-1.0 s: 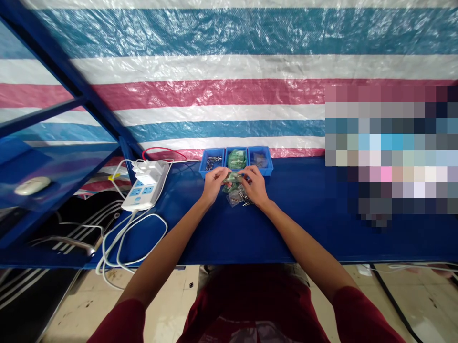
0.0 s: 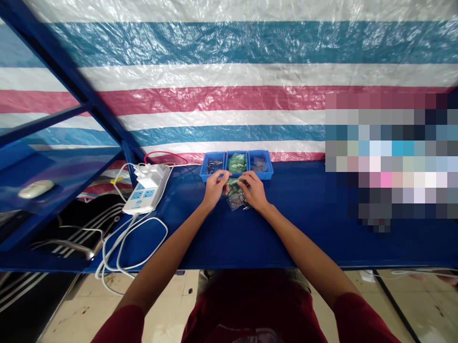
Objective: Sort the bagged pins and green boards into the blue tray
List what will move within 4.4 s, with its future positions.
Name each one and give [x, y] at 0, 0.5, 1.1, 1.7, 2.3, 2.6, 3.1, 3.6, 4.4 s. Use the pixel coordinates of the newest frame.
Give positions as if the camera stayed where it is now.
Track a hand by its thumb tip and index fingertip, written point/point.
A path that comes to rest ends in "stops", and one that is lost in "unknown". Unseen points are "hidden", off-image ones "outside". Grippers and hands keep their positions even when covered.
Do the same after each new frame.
small bag of green boards: [233, 180] [234, 179] [236, 178] [236, 162] stops
left hand: [228, 173]/[230, 176] [232, 177]/[225, 173] [232, 174]/[229, 173] [235, 167]/[236, 163] [234, 162]/[236, 163] [232, 175]/[232, 170] [233, 181]/[231, 182] [231, 178]/[231, 179] [237, 192]/[236, 186]
right hand: [239, 181]/[237, 182] [242, 181]/[235, 177] [245, 176]/[241, 178] [250, 174]/[245, 176] [247, 184]/[248, 183] [247, 176]/[245, 176] [241, 180]/[237, 178] [240, 181]/[237, 183] [245, 179]/[242, 178]

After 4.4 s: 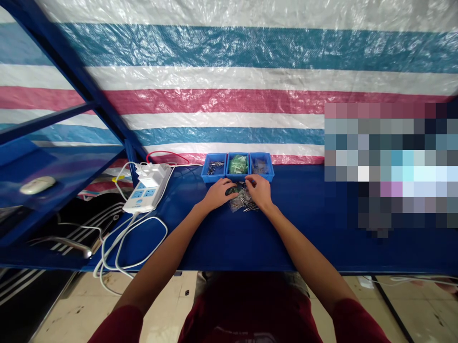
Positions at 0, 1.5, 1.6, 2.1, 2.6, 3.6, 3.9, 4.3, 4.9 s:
small bag of green boards: [233, 190] [234, 181] [235, 182] [235, 182] [236, 179] [235, 179] [237, 180] [239, 181] [238, 162]
left hand: [238, 193]/[237, 188] [235, 182]/[231, 173] [235, 182]/[233, 176] [234, 179]/[229, 178] [234, 181]/[230, 174] [227, 174]/[231, 178] [235, 181]/[233, 175] [236, 186]/[240, 181] [236, 156]/[242, 156]
right hand: [246, 180]/[244, 179] [238, 182]/[239, 187] [240, 181]/[240, 187] [240, 184]/[236, 180] [242, 182]/[241, 176] [241, 181]/[241, 185] [242, 180]/[244, 175] [246, 176]/[244, 176] [245, 178]/[241, 181]

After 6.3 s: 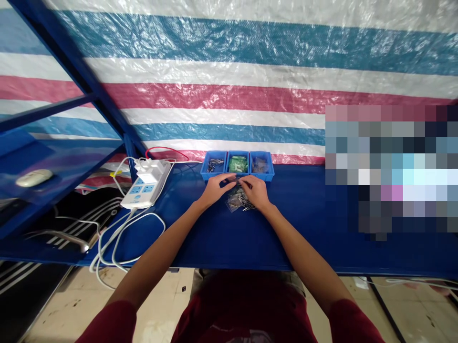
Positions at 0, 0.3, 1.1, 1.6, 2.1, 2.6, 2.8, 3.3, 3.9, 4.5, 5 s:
left hand: [235, 184]/[237, 177] [234, 182]/[234, 179] [235, 182]/[235, 180] [233, 181]/[232, 178] [232, 177]/[233, 179] [236, 182]/[233, 175] [232, 179]/[231, 176] [235, 180]/[234, 183] [229, 176]/[228, 181] [244, 204]/[245, 189] [246, 209]/[248, 187]
right hand: [240, 181]/[237, 183] [241, 180]/[238, 181] [240, 179]/[239, 183] [243, 180]/[239, 171] [240, 181]/[236, 180] [241, 179]/[239, 182] [243, 179]/[239, 172] [241, 182]/[236, 180] [239, 181]/[242, 184] [251, 175]/[247, 175] [246, 207]/[247, 185]

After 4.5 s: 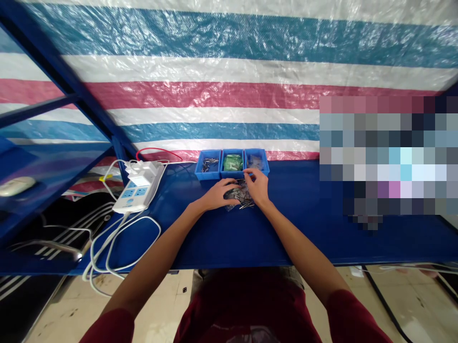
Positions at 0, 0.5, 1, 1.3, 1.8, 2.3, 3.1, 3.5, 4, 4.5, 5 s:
left hand: [240, 202]/[241, 188] [243, 208]/[244, 185] [237, 202]/[237, 182] [233, 201]/[233, 181] [228, 197]/[231, 186] [230, 188]/[232, 181] [227, 174]/[229, 175] [230, 175]/[231, 174] [230, 171]/[228, 179] [229, 177]/[230, 180] [228, 177]/[229, 178]
right hand: [246, 173]/[242, 173] [242, 206]/[242, 183] [237, 203]/[239, 184] [235, 199]/[237, 182] [235, 198]/[242, 181] [242, 185]/[245, 177] [247, 180]/[247, 180] [239, 176]/[238, 177] [239, 170]/[238, 174] [239, 176]/[237, 180] [238, 177]/[236, 181]

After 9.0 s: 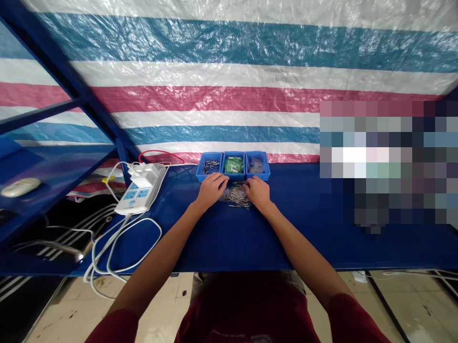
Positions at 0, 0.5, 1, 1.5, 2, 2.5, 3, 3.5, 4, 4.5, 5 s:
right hand: [245, 185]/[246, 185] [242, 184]/[245, 182] [244, 184]/[244, 184] [245, 182]/[245, 183] [241, 187]/[240, 188] [236, 212]/[234, 212] [235, 189]/[233, 189] [241, 178]/[237, 175] [242, 176]/[243, 178] [238, 178]/[238, 181] [239, 178]/[239, 179]

